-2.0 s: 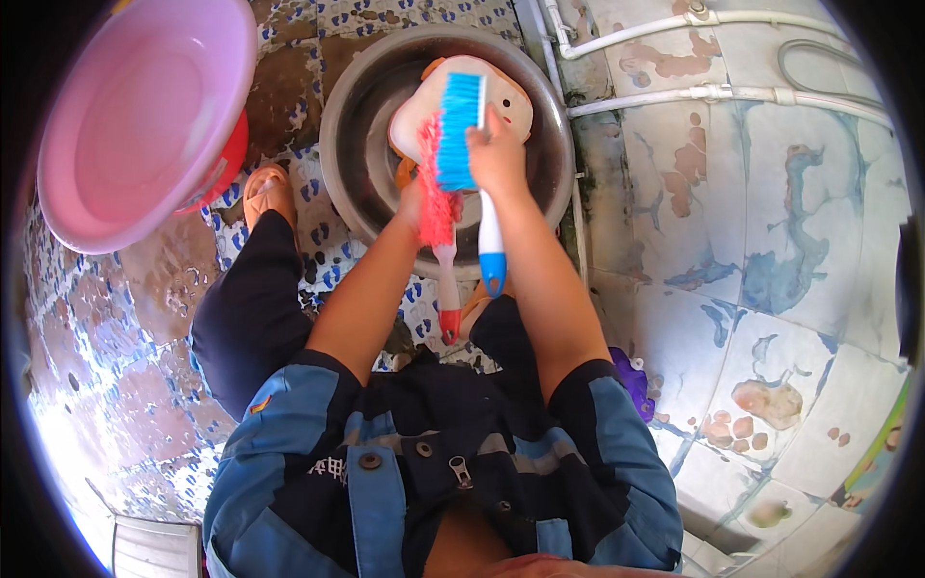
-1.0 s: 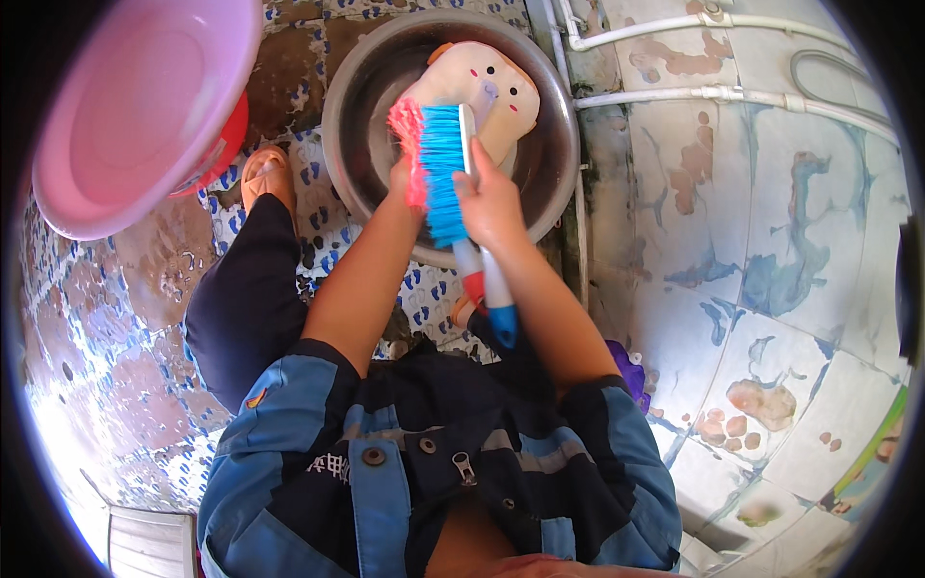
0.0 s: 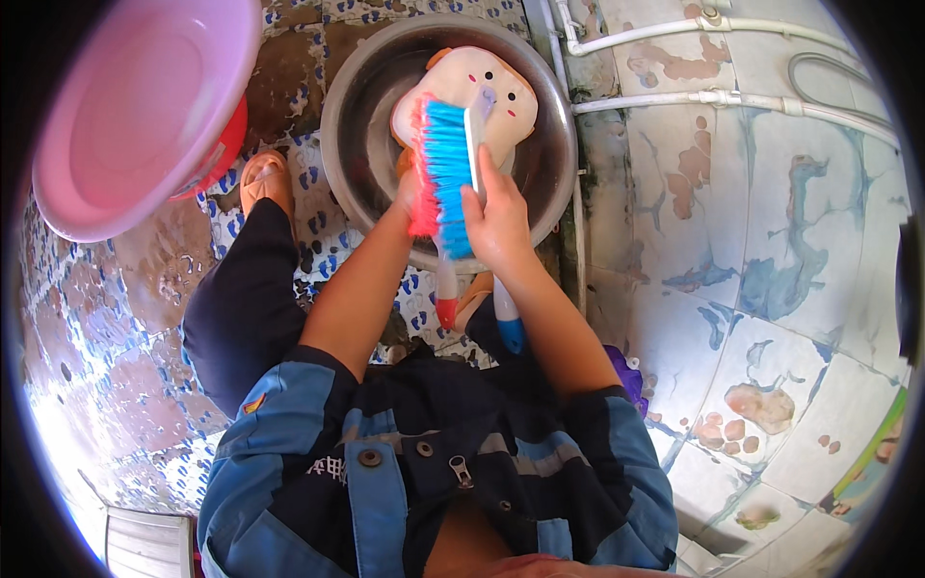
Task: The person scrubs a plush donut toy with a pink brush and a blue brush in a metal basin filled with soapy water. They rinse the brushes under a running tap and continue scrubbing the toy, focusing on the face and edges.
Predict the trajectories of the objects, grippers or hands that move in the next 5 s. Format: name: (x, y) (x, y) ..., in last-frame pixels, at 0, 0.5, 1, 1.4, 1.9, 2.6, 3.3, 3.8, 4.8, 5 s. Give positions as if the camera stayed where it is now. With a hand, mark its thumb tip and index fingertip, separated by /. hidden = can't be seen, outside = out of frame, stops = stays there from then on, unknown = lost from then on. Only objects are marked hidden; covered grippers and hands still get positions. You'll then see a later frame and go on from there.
pink-bristled hand brush: (425, 207) (460, 187) (472, 164) (458, 155) (441, 195) (434, 201) (446, 182) (449, 199) (447, 202) (429, 208)
blue-bristled hand brush: (462, 207) (551, 154) (507, 198) (492, 184) (484, 184) (467, 196) (482, 228) (489, 183) (529, 152) (456, 179)
left hand: (438, 149)/(458, 148) (456, 144)/(470, 156) (472, 164)/(450, 154) (470, 156)/(448, 150) (461, 164)/(460, 142) (453, 174)/(455, 150) (449, 159)/(449, 130) (454, 178)/(459, 151) (432, 132)/(468, 150) (414, 132)/(443, 150)
right hand: (467, 190)/(487, 150) (553, 127)/(577, 100) (506, 184)/(527, 145) (494, 176)/(520, 133) (482, 175)/(509, 132) (467, 187)/(490, 152) (487, 217)/(501, 178) (498, 171)/(517, 137) (533, 122)/(556, 98) (467, 171)/(480, 130)

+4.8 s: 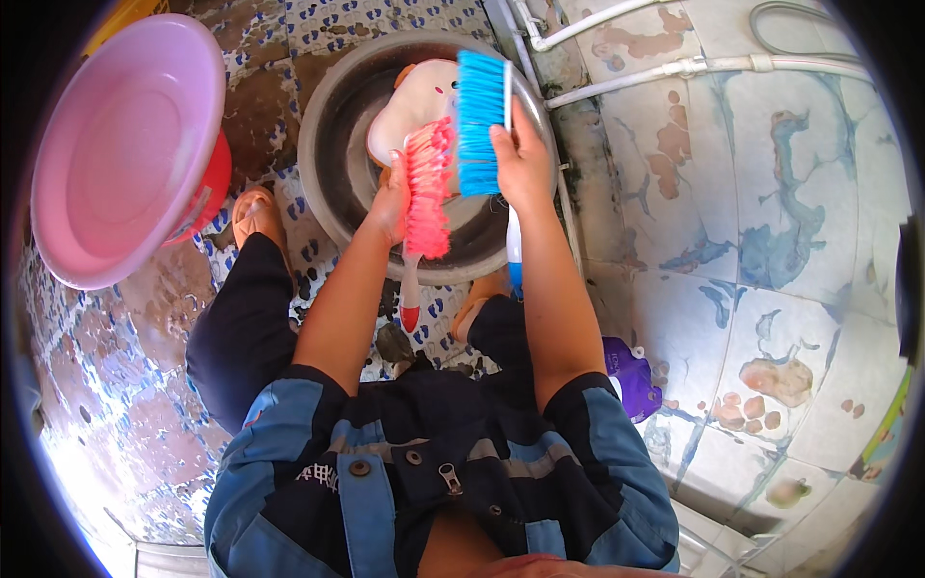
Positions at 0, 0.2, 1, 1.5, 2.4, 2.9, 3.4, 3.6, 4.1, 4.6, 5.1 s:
pink-bristled hand brush: (423, 217) (408, 225) (403, 225) (428, 235) (432, 239) (397, 212) (435, 233) (402, 229) (413, 240) (379, 216) (433, 229)
blue-bristled hand brush: (493, 156) (426, 193) (434, 251) (424, 168) (437, 146) (437, 253) (432, 141) (418, 197) (405, 151) (402, 261) (431, 143)
left hand: (400, 152)/(438, 164) (383, 154)/(415, 167) (365, 170)/(389, 190) (394, 172)/(412, 188) (420, 175)/(413, 191) (367, 153)/(370, 176) (411, 170)/(411, 179) (378, 158)/(379, 181) (390, 169)/(384, 187) (328, 156)/(344, 177) (415, 161)/(410, 179)
right hand: (491, 126)/(512, 98) (436, 184)/(442, 143) (440, 250)/(447, 211) (425, 151)/(436, 123) (436, 151)/(447, 122) (439, 257)/(441, 222) (431, 151)/(440, 120) (415, 210)/(417, 174) (404, 171)/(414, 130) (404, 280)/(400, 235) (435, 160)/(443, 123)

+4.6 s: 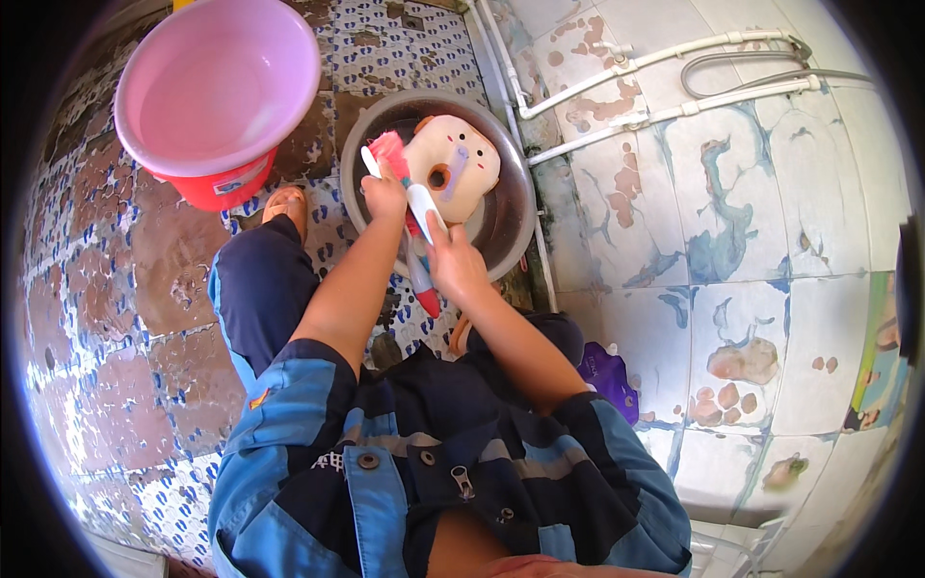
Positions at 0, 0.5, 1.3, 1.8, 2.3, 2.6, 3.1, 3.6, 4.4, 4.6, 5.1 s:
pink-bristled hand brush: (406, 214) (443, 236) (428, 236) (426, 229) (408, 227) (431, 229) (414, 236) (444, 239) (424, 220) stops
blue-bristled hand brush: (431, 236) (453, 165) (438, 178) (449, 218) (434, 233) (452, 219) (433, 226) (446, 167) (469, 211) (469, 206) (458, 211)
left hand: (382, 156)/(382, 181) (437, 180)/(428, 197) (413, 180)/(414, 199) (425, 176)/(413, 195) (397, 172)/(390, 195) (427, 180)/(415, 196) (403, 178)/(394, 201) (428, 190)/(427, 204) (396, 174)/(426, 187) (397, 173)/(427, 185) (407, 170)/(432, 179)
right hand: (429, 251)/(433, 215) (455, 177)/(464, 153) (440, 182)/(448, 158) (445, 206)/(453, 181) (430, 241)/(432, 213) (445, 209)/(456, 185) (428, 235)/(432, 207) (445, 177)/(454, 153) (475, 196)/(482, 178) (473, 192)/(482, 173) (462, 204)/(476, 173)

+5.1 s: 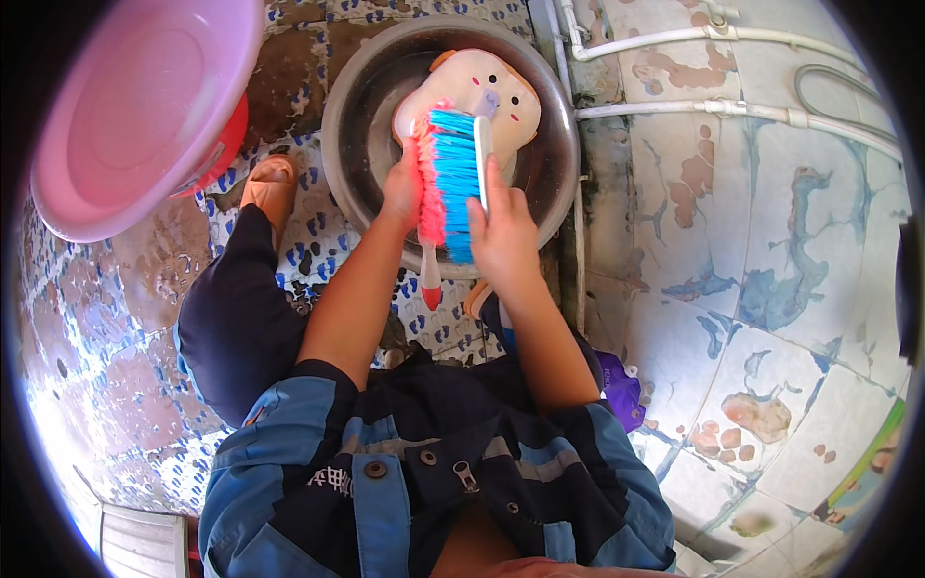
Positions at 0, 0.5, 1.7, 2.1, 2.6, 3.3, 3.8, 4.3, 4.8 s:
pink-bristled hand brush: (429, 205) (420, 200) (436, 208) (425, 206) (442, 242) (408, 206) (442, 232) (444, 209) (445, 210)
blue-bristled hand brush: (467, 214) (457, 210) (484, 201) (477, 224) (445, 154) (452, 249) (449, 167) (500, 169) (480, 225)
left hand: (405, 137)/(441, 145) (386, 140)/(410, 153) (408, 145)/(441, 151) (424, 149)/(451, 149) (443, 171)/(457, 170) (401, 157)/(422, 165) (440, 164)/(460, 168) (420, 156)/(445, 156) (440, 154)/(445, 164)
right hand: (473, 203)/(498, 158) (458, 214)/(472, 168) (502, 173)/(522, 147) (485, 202)/(503, 167) (458, 115)/(485, 85) (458, 242)/(470, 198) (459, 175)/(464, 134) (498, 157)/(527, 124) (483, 235)/(496, 183)

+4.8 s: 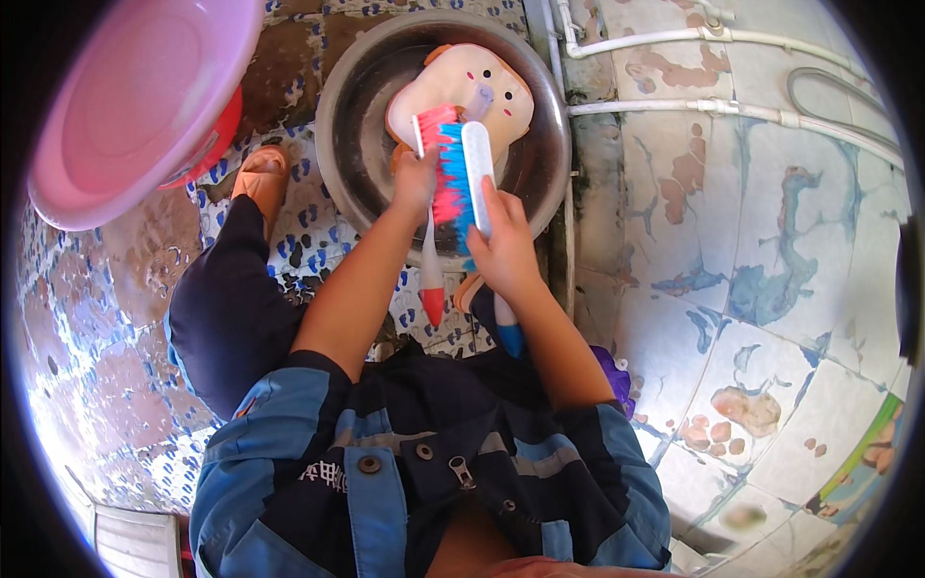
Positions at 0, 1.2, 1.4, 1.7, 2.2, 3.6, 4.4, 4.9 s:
pink-bristled hand brush: (438, 202) (454, 223) (434, 209) (414, 201) (452, 223) (421, 210) (412, 200) (432, 201)
blue-bristled hand brush: (474, 217) (491, 162) (464, 181) (455, 248) (487, 160) (456, 229) (448, 240) (492, 157)
left hand: (434, 147)/(439, 157) (458, 161)/(442, 168) (434, 144)/(425, 156) (409, 140)/(400, 160) (458, 164)/(443, 168) (413, 151)/(415, 161) (393, 146)/(411, 157) (417, 149)/(444, 159)
right hand: (477, 226)/(491, 175) (481, 156)/(505, 118) (460, 181)/(473, 137) (456, 255)/(459, 208) (473, 159)/(489, 119) (447, 235)/(453, 187) (452, 246)/(455, 198) (489, 149)/(508, 114)

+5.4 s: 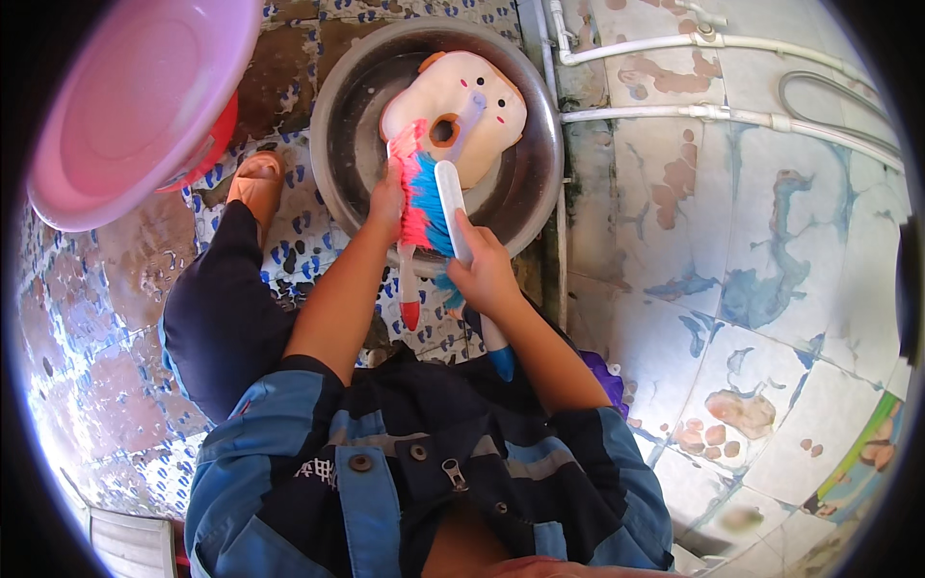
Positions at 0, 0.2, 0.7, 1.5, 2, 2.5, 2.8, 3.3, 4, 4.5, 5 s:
pink-bristled hand brush: (412, 215) (426, 231) (409, 216) (415, 216) (419, 218) (388, 240) (374, 224) (364, 193) (376, 208) (374, 207) (363, 160)
blue-bristled hand brush: (449, 246) (458, 193) (445, 238) (450, 206) (459, 198) (421, 211) (407, 211) (377, 161) hidden hidden hidden
left hand: (395, 159)/(419, 174) (418, 166)/(438, 186) (391, 154)/(411, 168) (399, 154)/(416, 183) (409, 159)/(413, 173) (389, 172)/(372, 190) (371, 161)/(352, 179) (366, 163)/(333, 155) (370, 166)/(353, 175) (357, 154)/(366, 170) (361, 152)/(346, 169)
right hand: (456, 256)/(461, 206) (457, 192)/(471, 146) (453, 245)/(459, 198) (447, 206)/(456, 162) (459, 187)/(483, 153) (419, 196)/(432, 158) (402, 205)/(412, 159) (378, 187)/(371, 156) (382, 187)/(386, 160) (374, 214)/(381, 188) (393, 201)/(394, 188)

